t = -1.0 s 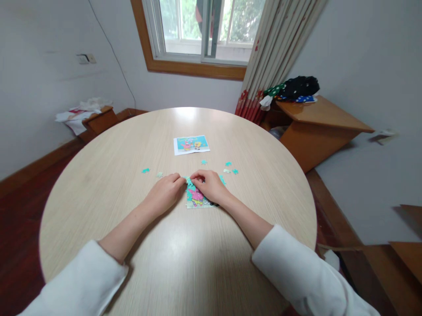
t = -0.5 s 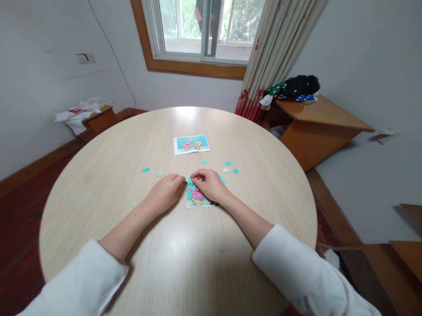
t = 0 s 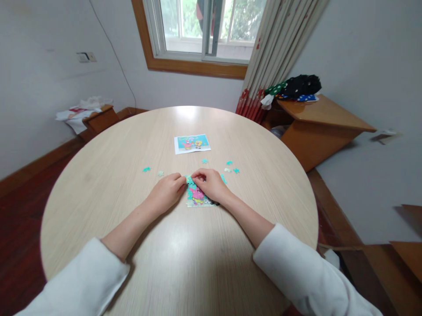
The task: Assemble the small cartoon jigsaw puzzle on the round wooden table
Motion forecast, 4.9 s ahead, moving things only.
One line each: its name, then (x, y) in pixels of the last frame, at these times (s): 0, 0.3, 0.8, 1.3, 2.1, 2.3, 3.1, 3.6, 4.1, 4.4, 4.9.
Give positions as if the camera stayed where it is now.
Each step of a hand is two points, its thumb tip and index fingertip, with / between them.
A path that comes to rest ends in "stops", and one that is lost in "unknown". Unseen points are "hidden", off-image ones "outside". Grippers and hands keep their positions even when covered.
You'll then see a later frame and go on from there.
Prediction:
left hand: (185, 184)/(184, 189) (185, 184)/(183, 190) (185, 184)/(184, 188) (183, 185)/(185, 189) (179, 181)/(179, 187) (176, 187)/(175, 193) (187, 185)/(189, 183) (186, 185)/(189, 183) (185, 186)/(186, 189) stops

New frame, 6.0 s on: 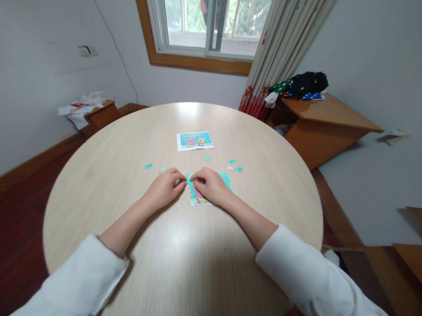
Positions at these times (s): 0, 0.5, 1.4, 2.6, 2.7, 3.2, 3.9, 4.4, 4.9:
partly assembled cartoon jigsaw puzzle: (209, 190) (210, 192) (214, 193) stops
left hand: (185, 182)/(187, 184) (182, 187)/(188, 191) (174, 177)/(178, 179) (181, 191)/(180, 188) (181, 191)/(179, 189) (182, 187)/(180, 187) (184, 188)/(184, 188) (184, 190)/(188, 189) (184, 189)/(192, 188)
right hand: (194, 182)/(189, 182) (199, 186)/(192, 190) (223, 169)/(218, 168) (225, 172)/(219, 174) (224, 172)/(219, 174) (209, 191)/(205, 175) (209, 199)/(208, 178) (211, 200)/(212, 180) (207, 187)/(207, 179)

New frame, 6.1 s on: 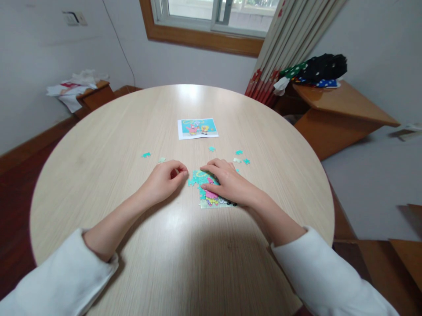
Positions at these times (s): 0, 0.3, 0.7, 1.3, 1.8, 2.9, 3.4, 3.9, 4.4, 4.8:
turquoise jigsaw piece: (191, 183) (190, 182) (190, 194) stops
left hand: (187, 173)/(187, 177) (193, 187)/(190, 181) (194, 185)/(191, 183) (194, 183)/(193, 177) (194, 183)/(193, 178) (195, 183)/(193, 187) (196, 184)/(192, 188) (196, 182)/(191, 186) (189, 173)/(186, 177) (188, 175)/(185, 178)
right hand: (203, 186)/(197, 173) (203, 185)/(198, 173) (201, 188)/(201, 173) (199, 191)/(203, 174) (198, 194)/(196, 167) (200, 176)/(199, 177) (201, 176)/(200, 178) (202, 177)/(198, 173) (207, 175)/(202, 177) (201, 177)/(200, 178)

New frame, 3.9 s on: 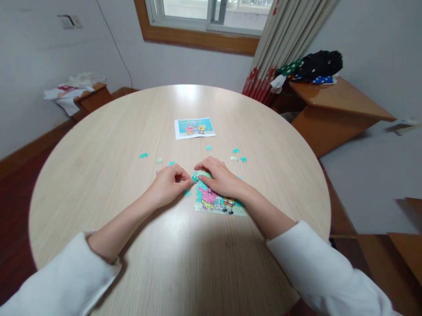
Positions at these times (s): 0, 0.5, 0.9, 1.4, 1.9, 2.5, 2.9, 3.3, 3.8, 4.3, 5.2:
turquoise jigsaw piece: (187, 192) (187, 192) (187, 192) (187, 192) (187, 192) (188, 193) (194, 182) (195, 180) (198, 181) (198, 182) hidden
turquoise jigsaw piece: (195, 178) (188, 171) (188, 172) (186, 172) (181, 171) stops
left hand: (193, 181)/(188, 185) (186, 173)/(183, 176) (185, 174)/(182, 178) (184, 174)/(181, 178) (187, 197)/(187, 185) (185, 194)/(188, 194) (195, 181)/(193, 183) (195, 178)/(194, 180) (196, 179)/(195, 182) (195, 179)/(193, 183) (213, 205)/(206, 183)
right hand: (199, 176)/(195, 172) (204, 174)/(199, 176) (199, 176)/(197, 177) (200, 172)/(200, 173) (206, 171)/(206, 172) (206, 175)/(204, 173) (205, 176)/(203, 174) (204, 176)/(203, 174) (204, 176)/(203, 174) (204, 176)/(203, 173) (208, 168)/(207, 168)

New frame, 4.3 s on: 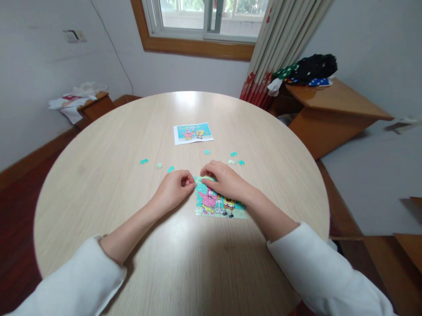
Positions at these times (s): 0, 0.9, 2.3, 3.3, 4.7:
turquoise jigsaw piece: (197, 186) hidden (189, 183) stops
left hand: (194, 183)/(192, 187) (212, 209)/(205, 187) (177, 176)/(178, 174) (154, 160)/(149, 173) (162, 164)/(164, 169)
right hand: (203, 180)/(201, 178) (207, 172)/(205, 172) (229, 157)/(227, 158) (223, 160)/(219, 161) (238, 152)/(232, 148)

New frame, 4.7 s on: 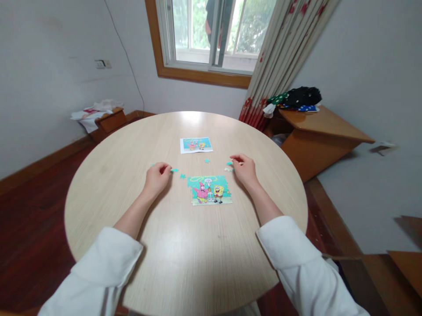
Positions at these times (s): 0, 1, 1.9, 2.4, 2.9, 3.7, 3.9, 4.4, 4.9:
turquoise jigsaw piece: (183, 176) (183, 176) (181, 177) (192, 177) (199, 185) (228, 175) (229, 175) (229, 181) (232, 187)
left hand: (171, 167)/(172, 172) (173, 172)/(179, 172) (180, 179)/(179, 177) (191, 175)/(190, 173) (201, 185)/(193, 182) (200, 188)/(199, 188) (202, 195)/(206, 190) (196, 198)/(203, 191) (197, 198)/(204, 190)
right hand: (233, 161)/(228, 158) (226, 176)/(219, 159) (221, 172)/(219, 159) (220, 167)/(215, 166) (199, 184)/(194, 184) (228, 174)/(223, 179) (227, 174)/(225, 178) (225, 180)/(227, 178) (229, 186)/(231, 185)

